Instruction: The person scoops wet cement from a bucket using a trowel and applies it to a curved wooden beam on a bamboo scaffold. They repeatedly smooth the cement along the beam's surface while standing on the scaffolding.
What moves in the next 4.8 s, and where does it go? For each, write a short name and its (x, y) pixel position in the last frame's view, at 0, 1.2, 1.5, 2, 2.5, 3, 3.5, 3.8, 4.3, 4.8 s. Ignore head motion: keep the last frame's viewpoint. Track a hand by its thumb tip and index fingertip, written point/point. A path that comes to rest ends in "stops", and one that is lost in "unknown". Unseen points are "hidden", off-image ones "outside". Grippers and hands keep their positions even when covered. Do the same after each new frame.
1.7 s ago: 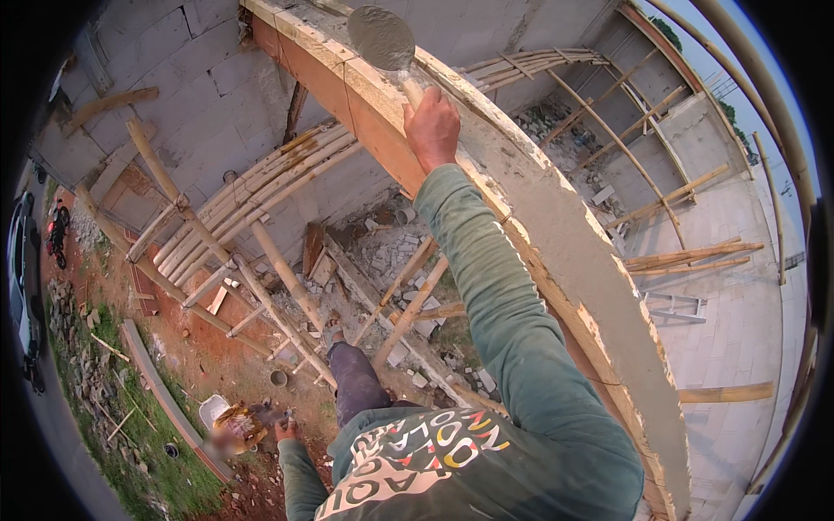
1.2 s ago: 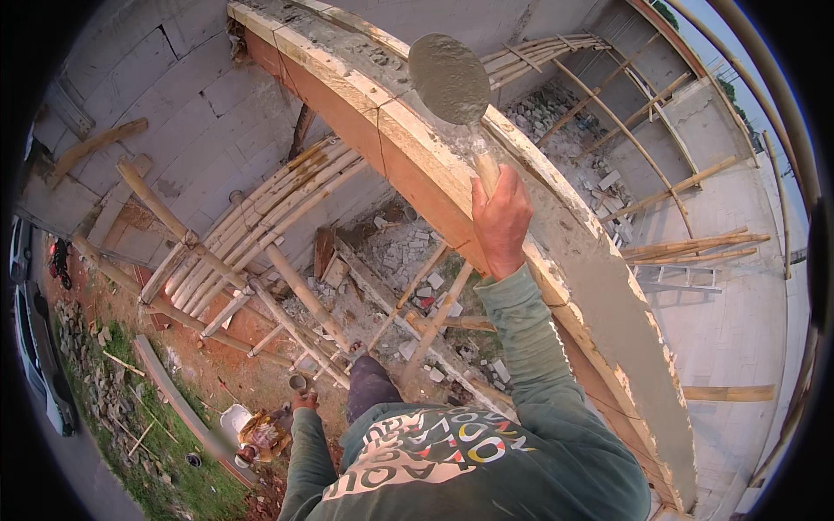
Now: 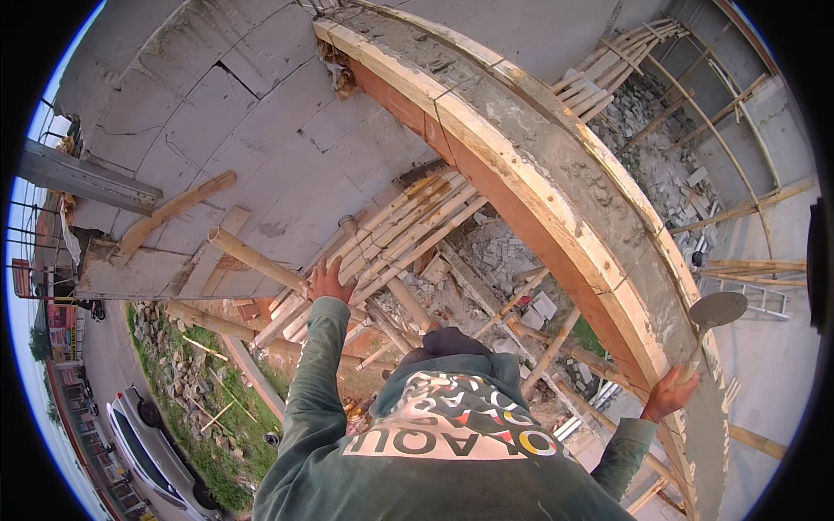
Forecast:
round-bladed trowel with wooden handle: (705, 328) (408, 40) stops
left hand: (352, 284)/(337, 259) (387, 217)/(422, 218) (389, 245)/(424, 262) (398, 259)/(427, 283) (409, 237)/(438, 261) (381, 233)/(406, 259) (380, 235)/(404, 261) (381, 238)/(404, 264) (362, 248)/(382, 270) (359, 248)/(378, 268)
right hand: (680, 365)/(696, 364) (345, 80)/(369, 73) (317, 256)/(343, 278) unknown

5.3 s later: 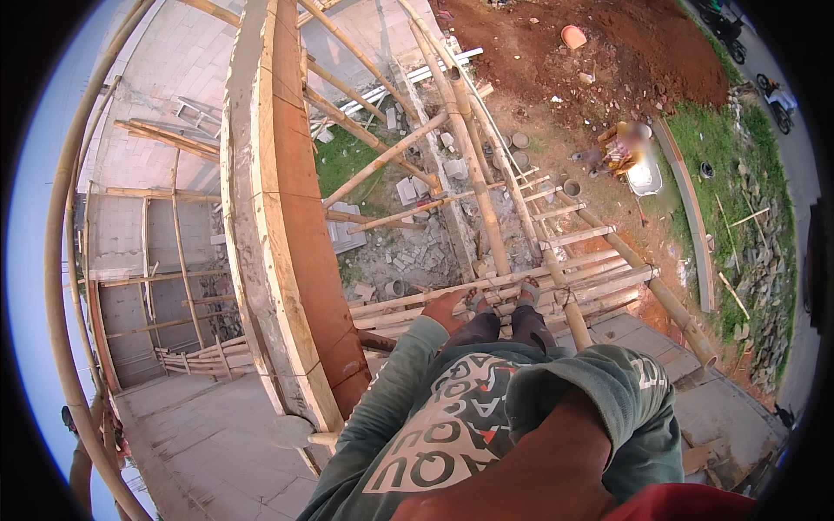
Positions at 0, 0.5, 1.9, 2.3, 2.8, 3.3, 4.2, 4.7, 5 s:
left hand: (463, 321)/(464, 289) (469, 319)/(465, 289) (461, 325)/(459, 295) (458, 330)/(458, 298) (469, 326)/(465, 298) (466, 324)/(460, 298) (436, 296)/(437, 266) (354, 221)/(339, 207) (331, 195)/(301, 150)
right hand: (505, 504)/(482, 483) (504, 501)/(484, 479) outside/(454, 509) outside/(448, 509) outside/(412, 514) (466, 519)/(431, 497) outside (710, 302)/(630, 247) (574, 224)/(533, 200)

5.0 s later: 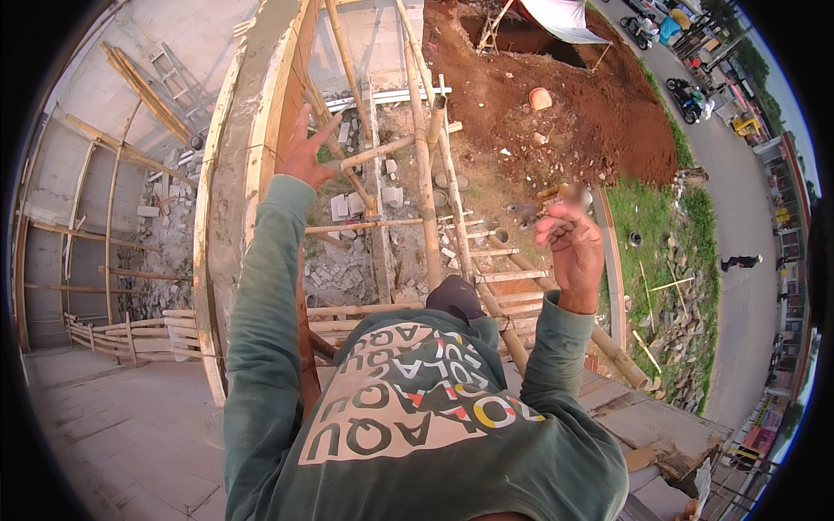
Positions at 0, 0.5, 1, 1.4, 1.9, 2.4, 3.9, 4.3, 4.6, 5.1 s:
long white pipe pole: hidden hidden hidden hidden hidden (455, 98) (517, 66) (533, 5) outside (497, 35)
left hand: (334, 171)/(324, 116) (326, 104)/(309, 76) (282, 107)/(276, 66) (276, 114)/(270, 69) (271, 125)/(260, 75) (276, 108)/(249, 80) (302, 87)/(283, 83) (360, 38)/(347, 41) (444, 40)/(460, 31) (496, 65)/(498, 63)
right hand: (589, 231)/(553, 212) (530, 231)/(521, 231) (523, 231)/(517, 233) (507, 173)/(503, 176) (492, 124)/(488, 128) (433, 93)/(445, 91) (528, 67)/(532, 70) (553, 3)/(556, 8) outside (506, 1)/(504, 6)

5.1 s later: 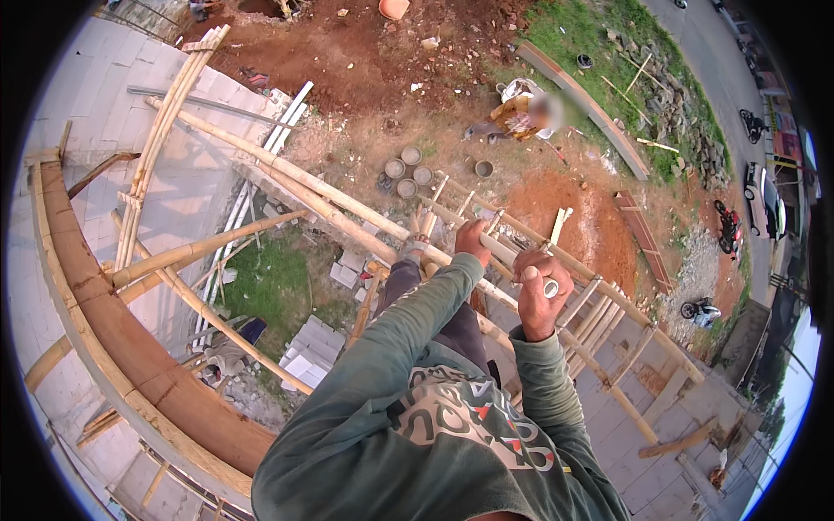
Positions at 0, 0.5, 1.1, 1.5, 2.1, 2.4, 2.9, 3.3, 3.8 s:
long white pipe pole: (495, 249) (434, 220) (421, 207) (425, 208) (426, 196) (441, 80) (575, 38) (426, 94) (537, 40)
small grey cement bucket: (407, 189) (407, 189) (407, 189) (407, 189) (414, 157) (438, 200) (539, 326) (484, 268) hidden
left hand: (494, 238)/(486, 221) (444, 229)/(440, 220) (433, 219)/(429, 214) (438, 223)/(433, 218) (440, 213)/(426, 208) (489, 92)/(459, 113) (434, 91)/(418, 13) (489, 140)/(458, 161) unknown
right hand: (528, 267)/(530, 282) (439, 231)/(446, 239) (424, 221)/(428, 225) (431, 223)/(436, 230) (426, 210)/(438, 208) (432, 147)/(464, 104) outside/(503, 5) unknown

